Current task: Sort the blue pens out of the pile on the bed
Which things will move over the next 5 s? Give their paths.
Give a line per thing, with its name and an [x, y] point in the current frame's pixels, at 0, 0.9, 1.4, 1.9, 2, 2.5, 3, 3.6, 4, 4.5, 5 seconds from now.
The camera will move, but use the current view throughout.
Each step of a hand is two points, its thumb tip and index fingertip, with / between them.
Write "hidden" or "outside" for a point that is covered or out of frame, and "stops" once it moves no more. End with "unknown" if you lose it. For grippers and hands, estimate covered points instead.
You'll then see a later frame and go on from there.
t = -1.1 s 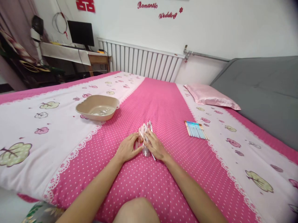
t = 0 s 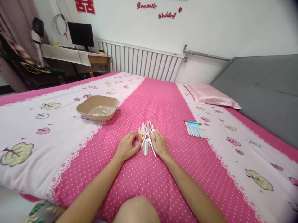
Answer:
left hand: [141, 143]/[139, 136] [143, 146]/[144, 138] [142, 144]/[142, 138] [128, 134]/[131, 131] [127, 134]/[130, 132] [132, 137]/[133, 135] stops
right hand: [153, 137]/[151, 132] [151, 136]/[150, 136] [157, 133]/[157, 136] [164, 134]/[161, 132] stops

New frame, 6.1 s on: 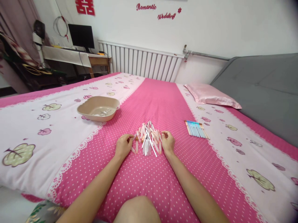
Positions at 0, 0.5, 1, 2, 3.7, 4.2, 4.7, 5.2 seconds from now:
left hand: [131, 138]/[134, 138] [131, 138]/[134, 138] [138, 141]/[140, 137] [143, 144]/[141, 140] [146, 128]/[142, 129] unknown
right hand: [164, 134]/[161, 132] [151, 136]/[151, 135] [151, 140]/[151, 141] [154, 136]/[152, 137] [156, 135]/[154, 136] [156, 134]/[154, 135] [156, 134]/[155, 135] [162, 132]/[159, 131]

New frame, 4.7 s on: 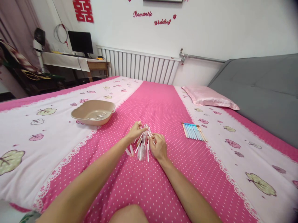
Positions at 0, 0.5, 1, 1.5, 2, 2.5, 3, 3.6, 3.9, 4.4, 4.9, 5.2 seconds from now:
white pen refill: [149, 132] [152, 130] [151, 122] [129, 123] [128, 131] [126, 134] [126, 136] [119, 134] stops
left hand: [147, 127]/[143, 126] [123, 135]/[126, 133] [123, 140]/[124, 136] [124, 142]/[125, 137] [125, 143]/[126, 139] [125, 143]/[127, 139] [125, 143]/[126, 139] [120, 141]/[123, 139] [121, 141]/[122, 143] stops
right hand: [152, 137]/[150, 139] [157, 135]/[155, 134] [156, 127]/[157, 126] [137, 116]/[137, 115] [134, 122]/[133, 120] [129, 125]/[128, 122] [124, 131]/[120, 127] [150, 131]/[147, 129] [141, 143]/[136, 145] [138, 145]/[137, 145] unknown

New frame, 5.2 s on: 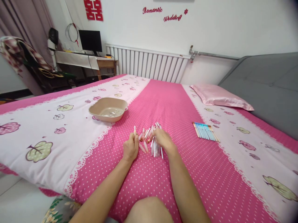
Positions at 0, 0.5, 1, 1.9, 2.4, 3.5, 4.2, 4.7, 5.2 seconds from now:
pink pen barrel: [135, 134] [135, 134] [136, 134] [143, 136] [142, 136] stops
white pen refill: [135, 129] [135, 129] [135, 129] [144, 132] hidden hidden hidden hidden hidden
pink pen tube with orange end: [150, 139] [149, 139] [150, 130] [150, 123] [146, 126] [143, 127] stops
left hand: [137, 136]/[137, 137] [136, 136]/[138, 137] [137, 136]/[138, 138] [143, 140]/[142, 143] stops
right hand: [154, 138]/[150, 139] [150, 141]/[148, 143] [150, 131]/[149, 129] [151, 120]/[152, 120] [147, 123]/[147, 121] [142, 131]/[142, 123] [141, 133]/[141, 125] [140, 133]/[141, 127] [142, 131]/[140, 123]

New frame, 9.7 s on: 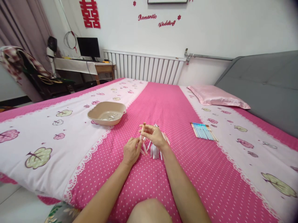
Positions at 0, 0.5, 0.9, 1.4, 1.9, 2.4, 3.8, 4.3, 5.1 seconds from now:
pink pen barrel: [141, 138] [140, 139] [135, 136] [131, 134] [133, 135] [133, 135] [140, 137] stops
pink pen tube with orange end: [143, 128] [142, 129] [133, 126] [128, 125] [130, 125] [132, 125] [143, 128] stops
small red pen topper: hidden hidden hidden [140, 141] [140, 141] [141, 141] [147, 121] [146, 123] [146, 124]
left hand: [141, 141]/[141, 145] [142, 141]/[139, 146] [137, 139]/[135, 143] [134, 137]/[133, 141] [134, 137]/[134, 142] [135, 138]/[134, 143] [140, 141]/[139, 144] stops
right hand: [140, 134]/[139, 127] [139, 135]/[138, 128] [144, 129]/[143, 123] [141, 141]/[137, 137] [141, 143]/[139, 142] [141, 143]/[140, 141] [150, 122]/[151, 119] [150, 122]/[150, 120] [148, 123]/[147, 121]

